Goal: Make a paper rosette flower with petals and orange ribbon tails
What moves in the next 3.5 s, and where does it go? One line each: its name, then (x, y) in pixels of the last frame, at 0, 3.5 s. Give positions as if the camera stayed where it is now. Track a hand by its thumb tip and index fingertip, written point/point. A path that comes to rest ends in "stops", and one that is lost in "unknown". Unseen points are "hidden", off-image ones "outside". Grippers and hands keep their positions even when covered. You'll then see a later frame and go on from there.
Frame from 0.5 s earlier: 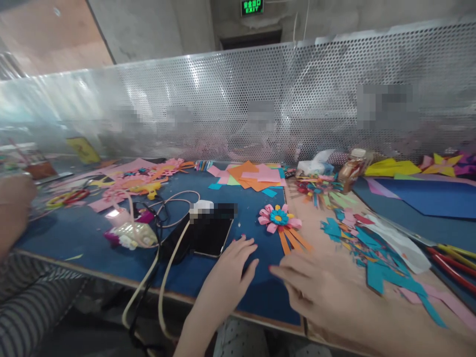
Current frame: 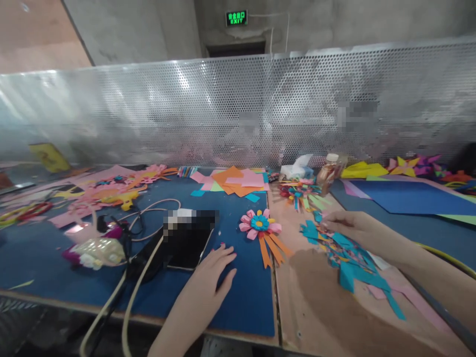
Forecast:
pink and blue paper rosette with orange tails: (260, 224) (252, 198)
left hand: (231, 269)/(237, 256) (240, 182)/(242, 185)

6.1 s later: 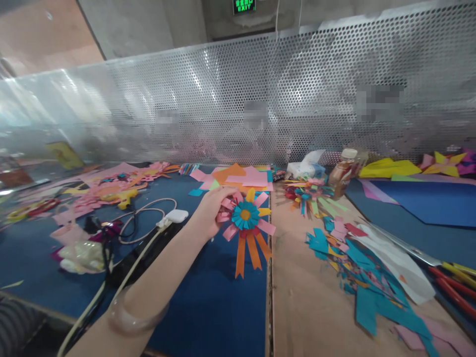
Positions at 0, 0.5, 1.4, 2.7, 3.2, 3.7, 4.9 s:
pink and blue paper rosette with orange tails: (245, 215) (253, 223) (268, 217) (259, 201) (261, 204) (254, 202) hidden
teal and pink paper rosette with green tails: (306, 193) (306, 193) (306, 193) (306, 193) (306, 193) (315, 190) (287, 165)
left hand: (240, 191)/(239, 194) (247, 194)/(244, 196) (252, 189)/(262, 189) (260, 204)/(253, 198) (263, 206)/(259, 202) (257, 201)/(251, 197) unknown

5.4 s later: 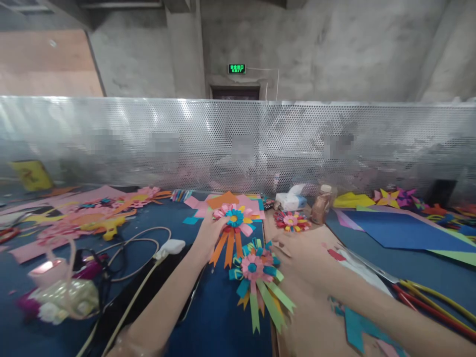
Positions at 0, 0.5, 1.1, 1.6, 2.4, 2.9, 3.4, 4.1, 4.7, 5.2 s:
pink and blue paper rosette with orange tails: (234, 219) (250, 256) (248, 275) (238, 263) (245, 242) (249, 242) (255, 276) (228, 260) (229, 264) (230, 268)
green and pink paper rosette with yellow tails: (258, 260) (258, 260) (258, 260) (267, 263) (265, 253) (270, 264) (288, 321) (278, 288) (274, 289) (272, 287)
teal and pink paper rosette with green tails: (253, 268) (253, 268) (253, 268) (250, 271) (259, 256) (264, 263) (285, 319) (289, 285) (291, 288) (282, 290)
left hand: (234, 217)/(230, 213) (244, 248)/(240, 247) (245, 281)/(241, 253) (240, 267)/(245, 247) (250, 244)/(251, 227) (252, 243)/(248, 227) (242, 250)/(246, 243) (213, 251)/(219, 242) unknown
right hand: (274, 249)/(276, 254) (266, 239)/(263, 242) (265, 256)/(261, 247) (267, 253)/(264, 234) (276, 231)/(265, 233) (268, 245)/(257, 247) (280, 272)/(271, 268) (292, 259)/(284, 254) (295, 259)/(289, 250) (284, 262)/(280, 256)

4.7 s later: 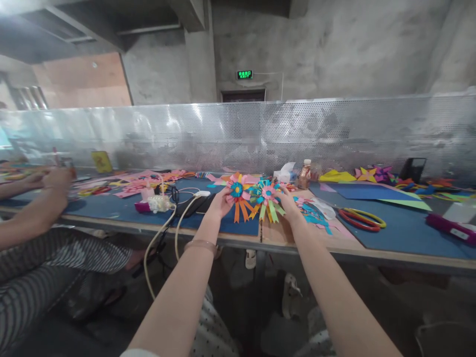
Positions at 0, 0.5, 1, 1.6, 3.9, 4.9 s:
pink and blue paper rosette with orange tails: (237, 194) (238, 196) (239, 198) (242, 204) hidden hidden
green and pink paper rosette with yellow tails: (260, 197) (260, 200) (261, 201) (261, 201) (269, 186) (268, 185)
teal and pink paper rosette with green tails: (268, 192) (264, 196) (269, 191) (275, 183) hidden (252, 186)

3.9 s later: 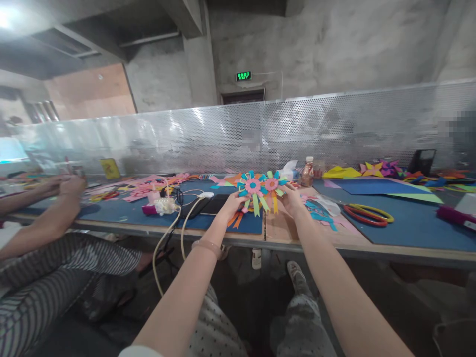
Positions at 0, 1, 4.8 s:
right hand: (282, 180)/(279, 180) (279, 182)/(276, 181) (269, 176)/(269, 176)

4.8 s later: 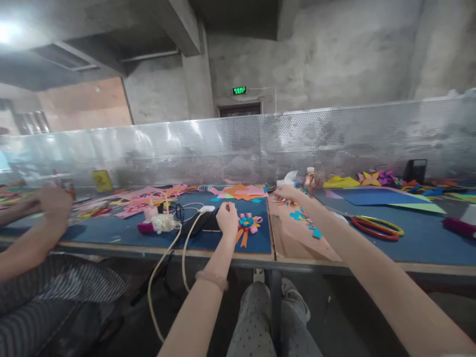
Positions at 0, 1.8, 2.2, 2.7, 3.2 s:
pink and blue paper rosette with orange tails: (247, 223) (248, 210) (251, 208) (249, 203) (258, 198)
left hand: (233, 202)/(231, 200) (235, 200)/(235, 199) (244, 201)/(244, 200) (242, 197)/(243, 194) (257, 207)/(257, 203)
right hand: (272, 187)/(272, 187) (260, 199)/(256, 198) (263, 192)/(259, 189) (254, 201)/(251, 199) (263, 191)/(259, 190)

